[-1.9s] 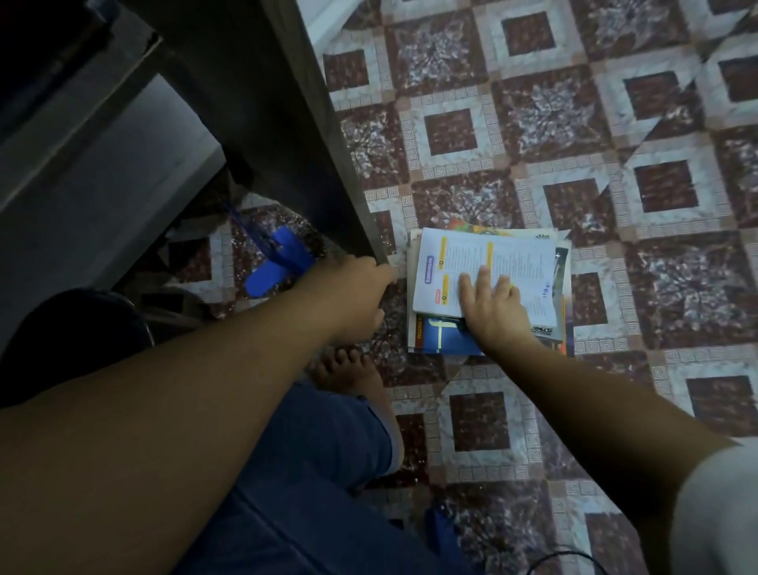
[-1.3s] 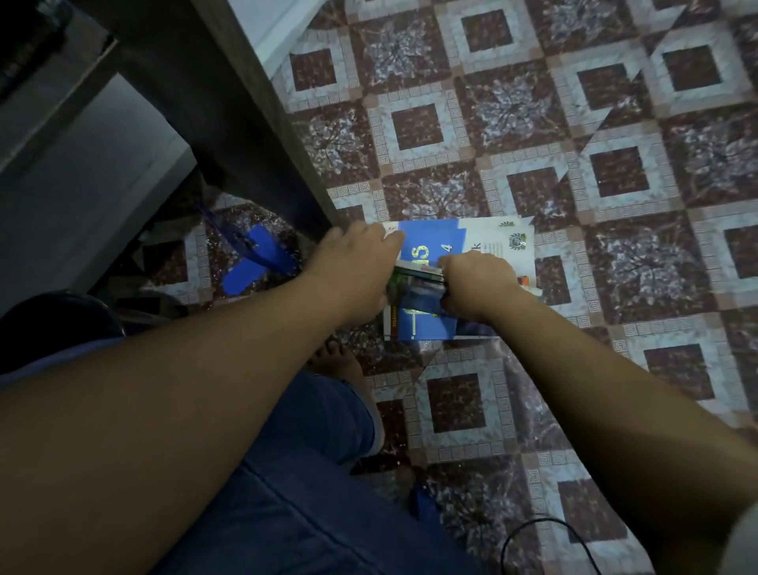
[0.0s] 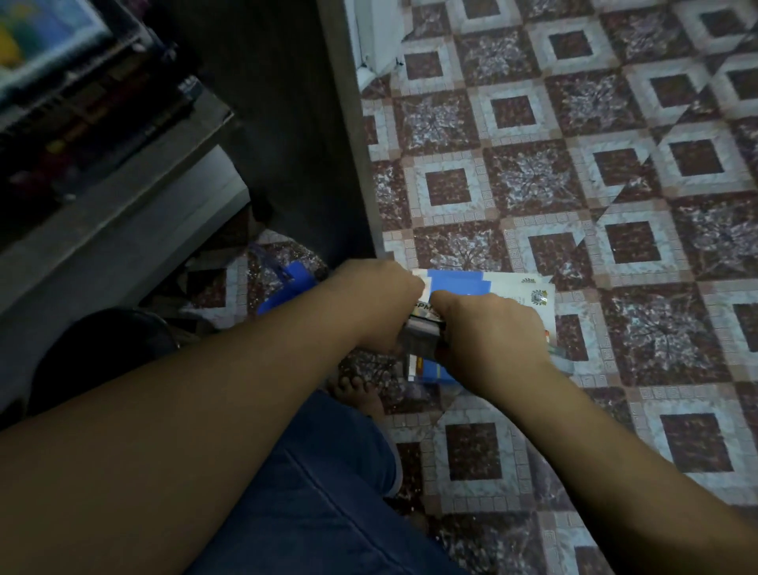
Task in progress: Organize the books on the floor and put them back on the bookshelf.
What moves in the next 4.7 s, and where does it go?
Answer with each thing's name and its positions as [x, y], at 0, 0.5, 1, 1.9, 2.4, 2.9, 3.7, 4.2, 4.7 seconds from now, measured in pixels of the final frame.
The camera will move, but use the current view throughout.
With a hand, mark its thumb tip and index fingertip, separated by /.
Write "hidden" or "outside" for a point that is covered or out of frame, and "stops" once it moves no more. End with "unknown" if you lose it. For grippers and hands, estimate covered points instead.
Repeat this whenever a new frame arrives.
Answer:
bunch of small workbooks with a white, yellow-marked top page: [429, 325] outside outside hidden hidden hidden hidden outside outside
pair of blue Fokus textbooks (Fizik and Kimia): [486, 288] [486, 288] [486, 288] [486, 288] [484, 327] [491, 327] [466, 316] [77, 309] hidden
left hand: [398, 337]/[407, 301] outside outside [388, 267]/[384, 269] unknown
right hand: [443, 329]/[438, 312] outside outside [449, 339]/[437, 321] [471, 367]/[451, 328] [472, 329]/[474, 312] [471, 320]/[473, 295] [149, 291]/[127, 240] unknown

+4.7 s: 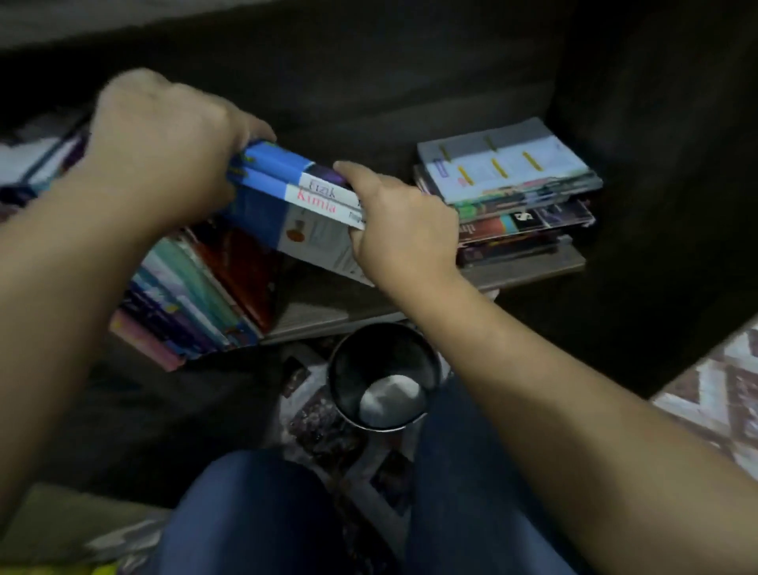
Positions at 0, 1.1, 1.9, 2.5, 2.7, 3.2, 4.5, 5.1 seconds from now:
pair of blue Fokus textbooks (Fizik and Kimia): [306, 211] [234, 248] [239, 247] [231, 241] stops
black Hot Tips book: [521, 222] [521, 222] [521, 222] [521, 222] [477, 233] [475, 233] [404, 275] [368, 299]
left hand: [221, 195]/[261, 162] [202, 219]/[185, 188] [210, 238]/[168, 168] [427, 262]/[428, 241] [435, 247]/[445, 227] [431, 244]/[446, 234] [345, 326]/[350, 314] [298, 347]/[311, 322]
right hand: [354, 215]/[335, 150] [255, 367]/[272, 261] [297, 316]/[280, 249] [493, 224]/[488, 197] [480, 218]/[485, 167] [488, 212]/[484, 169] [483, 217]/[485, 175] [484, 225]/[476, 183]

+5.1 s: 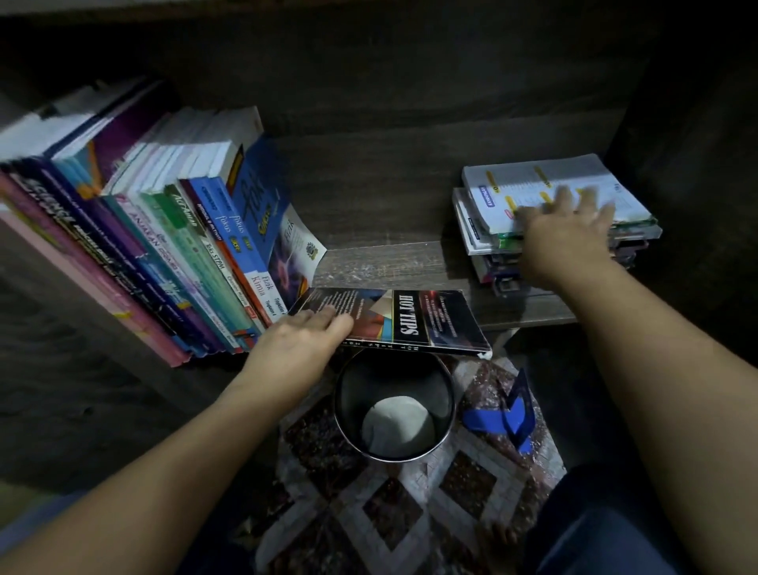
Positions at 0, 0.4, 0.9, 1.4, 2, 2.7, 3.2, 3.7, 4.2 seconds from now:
black Hot Tips book: [391, 320] [358, 291] [292, 199] [269, 229] [285, 222] [372, 291] [374, 295] [263, 248] [272, 242]
left hand: [309, 362]/[327, 337] [324, 304]/[316, 280] [183, 213]/[179, 167] [181, 216]/[176, 169] [185, 218]/[178, 169] stops
right hand: [528, 256]/[524, 210] [389, 298]/[376, 278] [344, 240]/[340, 193] [277, 321]/[280, 233] [312, 298]/[310, 250] [425, 329]/[407, 296] [410, 303]/[448, 312] [265, 271]/[281, 242] [285, 327]/[290, 247]

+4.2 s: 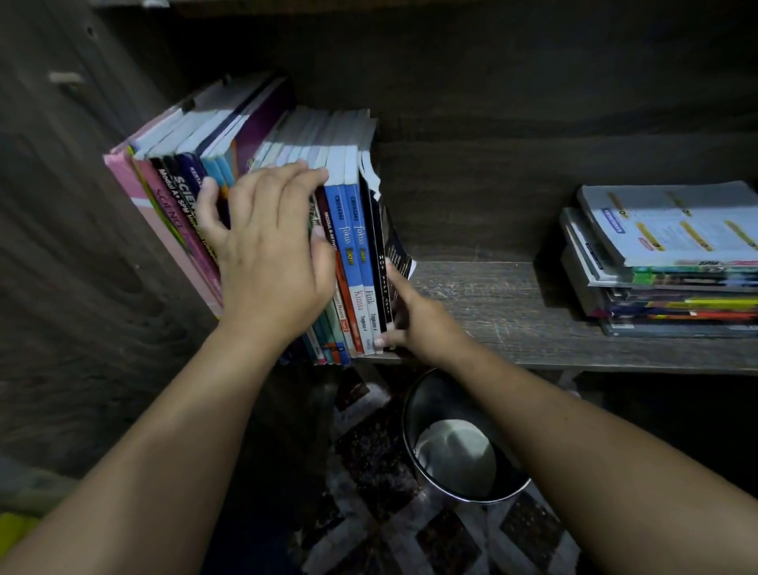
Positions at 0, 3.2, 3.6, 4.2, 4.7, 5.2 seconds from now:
right hand: [377, 344]/[388, 258] outside outside outside outside outside

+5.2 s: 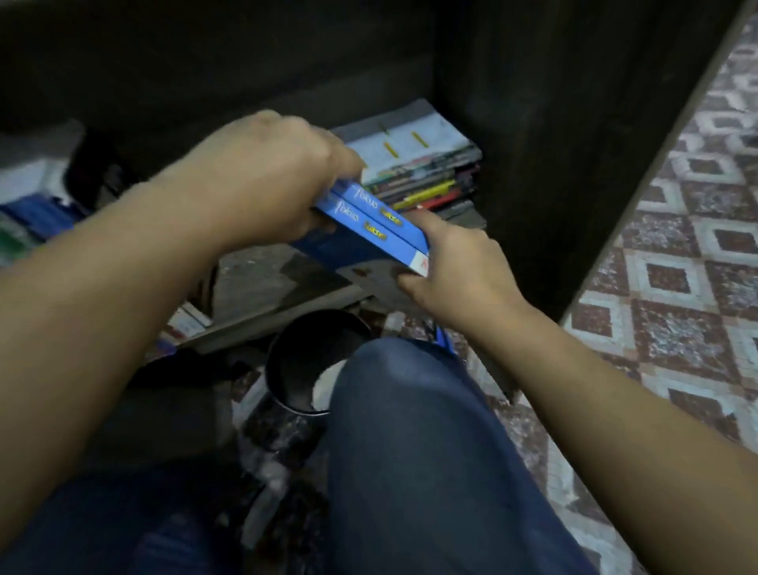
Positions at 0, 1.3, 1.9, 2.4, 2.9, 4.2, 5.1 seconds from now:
pair of blue Fokus textbooks (Biologi and Kimia): [385, 247] [163, 242] [139, 235] [126, 236] [129, 237] [123, 247] [123, 247]
black Hot Tips book: [112, 178] [112, 178] [112, 178] [112, 178] [112, 178] outside outside
left hand: [333, 219]/[351, 187] [43, 221]/[19, 181] [49, 242]/outside [61, 255]/[8, 191] [51, 253]/[5, 191] [85, 241]/[37, 186] [17, 280]/[56, 204]
right hand: [393, 271]/[392, 226] [188, 337]/[180, 243] [202, 289]/[158, 221] [169, 269]/[140, 220] [179, 269]/[144, 222] [181, 255]/[138, 209] [229, 262]/[171, 252]

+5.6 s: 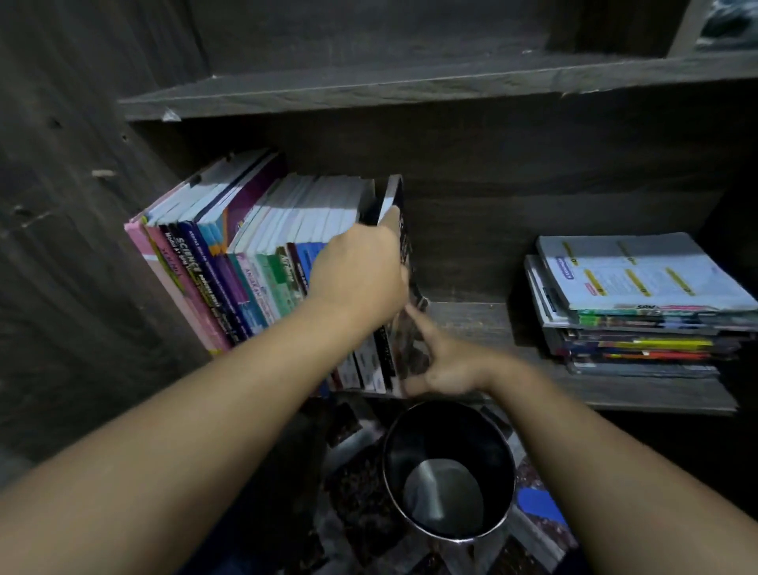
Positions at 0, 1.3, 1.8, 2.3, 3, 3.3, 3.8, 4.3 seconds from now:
bunch of small workbooks with a white, yellow-marked top page: [646, 275] [646, 275] [646, 275] [619, 275] [563, 229] [463, 217] [406, 275] [398, 294]
black Hot Tips book: [403, 296] [376, 299] [384, 295] stops
left hand: [393, 254]/[396, 200] [315, 280]/[265, 224] [526, 346]/[525, 303] [603, 320]/[596, 271] [384, 228]/[356, 197] [347, 247]/[336, 220] [343, 252]/[329, 220] [344, 251]/[330, 217]
right hand: [399, 394]/[406, 302] [375, 272]/[376, 251] [634, 365]/[634, 298] [637, 326]/[646, 271] [599, 277]/[607, 234] [481, 267]/[498, 236] [382, 300]/[397, 280] [387, 345]/[403, 283]

